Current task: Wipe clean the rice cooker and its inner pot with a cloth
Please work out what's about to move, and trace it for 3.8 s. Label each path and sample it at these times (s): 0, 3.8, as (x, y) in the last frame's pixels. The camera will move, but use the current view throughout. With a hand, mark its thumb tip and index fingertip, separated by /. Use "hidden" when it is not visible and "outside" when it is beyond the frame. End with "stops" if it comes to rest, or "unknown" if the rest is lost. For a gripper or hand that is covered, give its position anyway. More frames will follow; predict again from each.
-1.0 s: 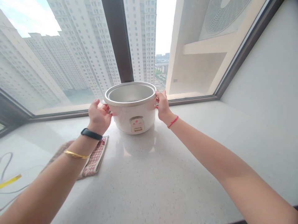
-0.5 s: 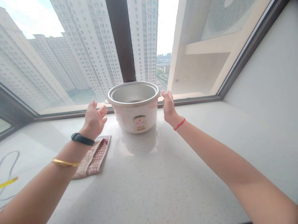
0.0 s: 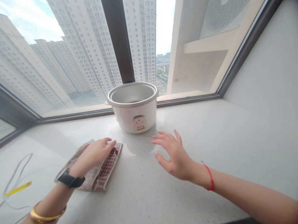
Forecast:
metal inner pot: (133, 95) (129, 145)
pink checkered cloth: (94, 167) (135, 147)
left hand: (117, 141)/(114, 145) (110, 179)/(99, 172)
right hand: (157, 155)/(151, 145) (132, 177)/(130, 156)

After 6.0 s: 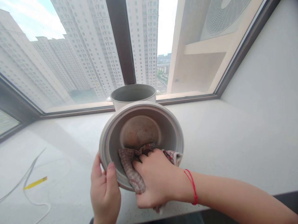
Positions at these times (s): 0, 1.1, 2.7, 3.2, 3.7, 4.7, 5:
metal inner pot: (141, 144) (143, 150) (144, 152) (142, 146) (141, 150) (141, 152) (138, 150)
pink checkered cloth: (140, 163) (143, 167) (146, 169) (141, 166) (147, 167) (148, 139) (150, 159)
left hand: (112, 159)/(100, 149) (122, 175)/(93, 164) (114, 141)/(99, 125) unknown
right hand: (137, 199)/(138, 172) (152, 203)/(144, 178) (155, 208)/(147, 178) (145, 205)/(141, 174) (157, 209)/(145, 172) (154, 145)/(151, 139) (163, 168)/(156, 160)

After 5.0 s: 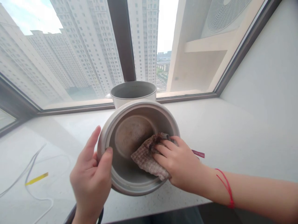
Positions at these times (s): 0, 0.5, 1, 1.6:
metal inner pot: (139, 147) (144, 150) (144, 153) (143, 153)
pink checkered cloth: (150, 156) (153, 115) (137, 110) (196, 133)
left hand: (111, 146)/(94, 131) (117, 142)/(107, 124) (114, 145)/(108, 129) (113, 148)/(99, 134)
right hand: (163, 164)/(156, 157) (166, 123)/(156, 115) (149, 123)/(138, 110) (188, 138)/(192, 151)

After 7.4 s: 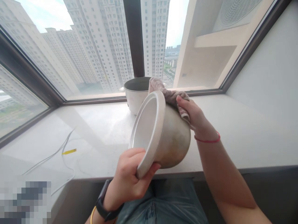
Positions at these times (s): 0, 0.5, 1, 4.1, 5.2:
white rice cooker body: (138, 93) (138, 93) (138, 93) (143, 95) (151, 100)
metal inner pot: (160, 132) (184, 130) (158, 125) (203, 92) (203, 92)
pink checkered cloth: (170, 98) (176, 132) (181, 163) (184, 118) (140, 124)
left hand: (154, 163)/(151, 173) (159, 160)/(157, 169) (141, 145)/(139, 154) (128, 96)/(124, 92) (137, 107)/(129, 98)

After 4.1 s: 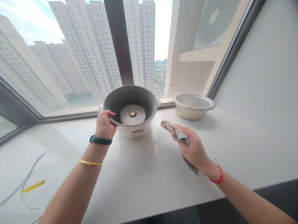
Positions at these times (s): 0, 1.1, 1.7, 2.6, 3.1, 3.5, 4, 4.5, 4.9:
white rice cooker body: (131, 112) (138, 123) (124, 132) (126, 134) (127, 135) (124, 134) (128, 132) (127, 132) (131, 131)
pink checkered cloth: (178, 136) (128, 147) (158, 129) (126, 158) (150, 143) (141, 139) (129, 135) (137, 118) (117, 168)
left hand: (114, 113)/(109, 109) (122, 130)/(112, 120) (105, 133)/(101, 115) unknown
right hand: (179, 138)/(173, 126) (117, 132)/(112, 133) (143, 152)/(143, 138) (125, 175)/(114, 160) (159, 157)/(143, 149) unknown

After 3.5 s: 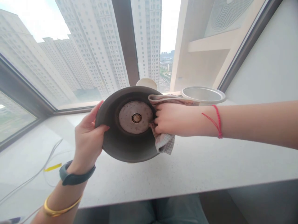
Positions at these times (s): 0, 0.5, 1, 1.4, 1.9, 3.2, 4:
white rice cooker body: (132, 123) (136, 121) (135, 121) (138, 120) (132, 120) (130, 116) (133, 111)
pink checkered cloth: (147, 130) (136, 125) (144, 110) (125, 154) (163, 96) (173, 116) (148, 133)
left hand: (112, 126)/(101, 102) (113, 127)/(101, 103) (114, 128)/(101, 104) (113, 128)/(102, 104) (110, 128)/(96, 105) (141, 150)/(141, 146) (129, 126)/(120, 116)

